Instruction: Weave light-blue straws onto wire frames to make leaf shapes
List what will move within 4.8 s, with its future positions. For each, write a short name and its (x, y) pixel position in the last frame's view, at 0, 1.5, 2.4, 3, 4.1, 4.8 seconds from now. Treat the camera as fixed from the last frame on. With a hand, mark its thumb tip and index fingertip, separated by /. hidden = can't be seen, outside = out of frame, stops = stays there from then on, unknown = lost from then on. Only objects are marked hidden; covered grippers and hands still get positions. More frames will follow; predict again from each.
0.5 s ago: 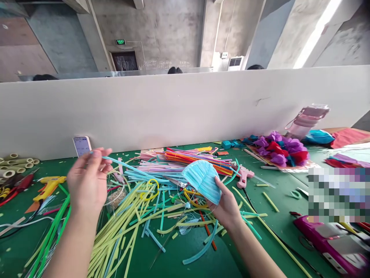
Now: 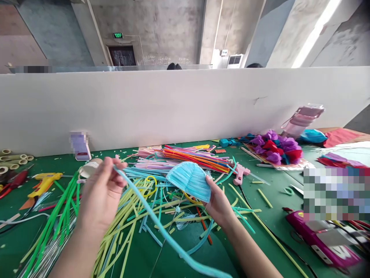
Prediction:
light-blue woven leaf on wire frame: (190, 180) (167, 200) (173, 195) (186, 185) (182, 188) (182, 188)
long light-blue fuzzy straw: hidden (157, 248) (155, 236) (166, 224) (186, 249) (185, 253)
right hand: (204, 177)/(199, 174) (182, 196)/(179, 190) (186, 189)/(184, 184) (200, 180)/(199, 176) (162, 216)/(153, 227) (159, 225)/(151, 236)

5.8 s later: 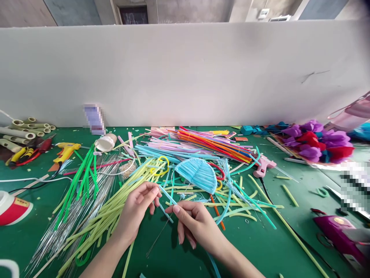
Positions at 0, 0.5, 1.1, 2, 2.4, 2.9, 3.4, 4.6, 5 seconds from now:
right hand: (174, 204)/(163, 213) (172, 208)/(162, 217) (171, 207)/(163, 215) (171, 207)/(163, 217) (171, 209)/(163, 218) (172, 208)/(162, 218) (173, 207)/(164, 218) stops

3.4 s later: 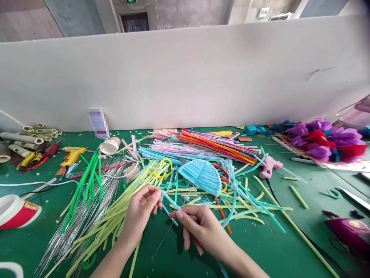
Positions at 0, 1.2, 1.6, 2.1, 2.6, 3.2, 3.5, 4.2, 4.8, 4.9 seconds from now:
light-blue woven leaf on wire frame: (201, 175) (201, 175) (201, 175) (201, 175) (201, 175) (201, 175) (201, 175) (210, 159) (185, 171) (185, 171)
long light-blue fuzzy straw: (202, 236) (202, 238) (202, 238) (202, 238) (202, 237) (193, 238) (153, 234) (178, 259) (150, 240) (151, 241)
scissors with red and yellow handles: (222, 176) (222, 176) (222, 176) (222, 176) (222, 176) (222, 176) (222, 176) (222, 176) (206, 173) (206, 174)
left hand: (160, 190)/(162, 195) (159, 189)/(161, 196) (161, 189)/(162, 198) (163, 190)/(163, 196) (169, 195)/(172, 200) (167, 192)/(168, 201) (161, 189)/(162, 199) (173, 253)/(168, 264) (173, 198)/(173, 205) (174, 200)/(174, 207)
right hand: (177, 210)/(169, 221) (176, 213)/(168, 223) (177, 211)/(170, 224) (178, 210)/(167, 218) (179, 207)/(168, 213) (186, 200)/(181, 213) (221, 175)/(225, 187) (222, 171)/(220, 181) (213, 181)/(212, 172) (213, 182)/(212, 172)

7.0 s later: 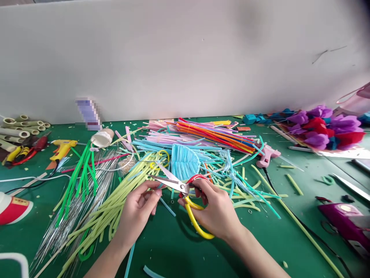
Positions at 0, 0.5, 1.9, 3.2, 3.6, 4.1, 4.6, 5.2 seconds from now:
long light-blue fuzzy straw: (135, 241) (134, 245) (124, 261) (126, 260) (131, 252) (150, 235) (175, 232) (188, 233)
scissors with red and yellow handles: (186, 192) (186, 191) (186, 202) (215, 163) stops
left hand: (162, 189)/(162, 189) (162, 190)/(163, 189) (166, 193)/(166, 197) (161, 189)/(162, 194) (158, 187)/(163, 194) (155, 184)/(159, 190) (156, 181)/(158, 180) (152, 165)/(155, 165)
right hand: (183, 200)/(190, 190) (181, 204)/(187, 190) (185, 207)/(192, 208) (212, 172)/(221, 161) (214, 171)/(222, 164) (213, 170)/(222, 165) (168, 211)/(165, 216) (182, 191)/(184, 189)

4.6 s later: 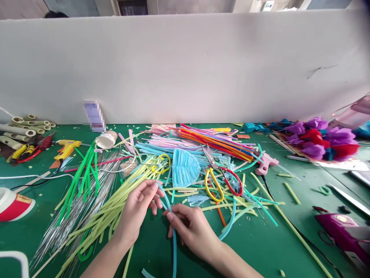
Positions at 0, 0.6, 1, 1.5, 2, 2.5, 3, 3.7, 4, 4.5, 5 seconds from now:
light-blue woven leaf on wire frame: (185, 168) (185, 168) (179, 175) (181, 179) (164, 164) (173, 174) stops
long light-blue fuzzy straw: (174, 236) (187, 237) (206, 228) (229, 190) (221, 189) (222, 186) (218, 182) (217, 184) (215, 183) (209, 181) (202, 188)
left hand: (157, 184)/(159, 184) (154, 169)/(156, 169) (156, 196)/(157, 195) (175, 199)/(174, 197) (163, 194)/(164, 190) (168, 196)/(162, 190) (162, 193)/(166, 187) (166, 189)/(167, 189) (165, 189)/(166, 191) (158, 188)/(162, 190) (162, 189)/(162, 187)
right hand: (168, 214)/(165, 220) (182, 195)/(184, 193) (194, 195)/(187, 194) (206, 180)/(195, 183) (205, 181)/(197, 182) (191, 183)/(191, 187) (192, 182)/(194, 187) (186, 186)/(189, 191) (186, 186)/(187, 189) (191, 188)/(190, 186) (188, 194)/(182, 194)

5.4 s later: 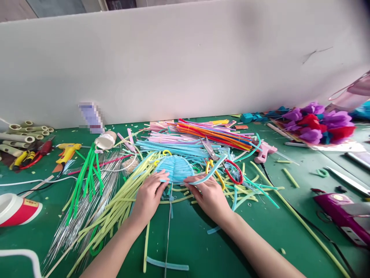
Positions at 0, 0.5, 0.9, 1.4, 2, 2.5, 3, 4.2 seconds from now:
light-blue woven leaf on wire frame: (175, 168) (172, 169) (172, 169) (172, 169) (173, 170) (174, 169) (174, 169) (166, 159)
long light-blue fuzzy straw: (205, 178) (191, 167) (175, 155) (171, 154) (173, 154) (174, 152) (177, 152) (124, 213)
left hand: (167, 184)/(172, 180) (167, 182)/(169, 184) (169, 183)/(168, 186) (171, 184)/(172, 185) (154, 175)/(153, 164) (167, 185)/(176, 178) (171, 185)/(174, 184) (164, 179)/(164, 184)
right hand: (188, 185)/(184, 184) (178, 180)/(174, 181) (176, 180)/(175, 174) (172, 182)/(171, 180) (174, 181)/(174, 182) (174, 184)/(172, 184) (178, 178)/(177, 179) (187, 167)/(188, 167)

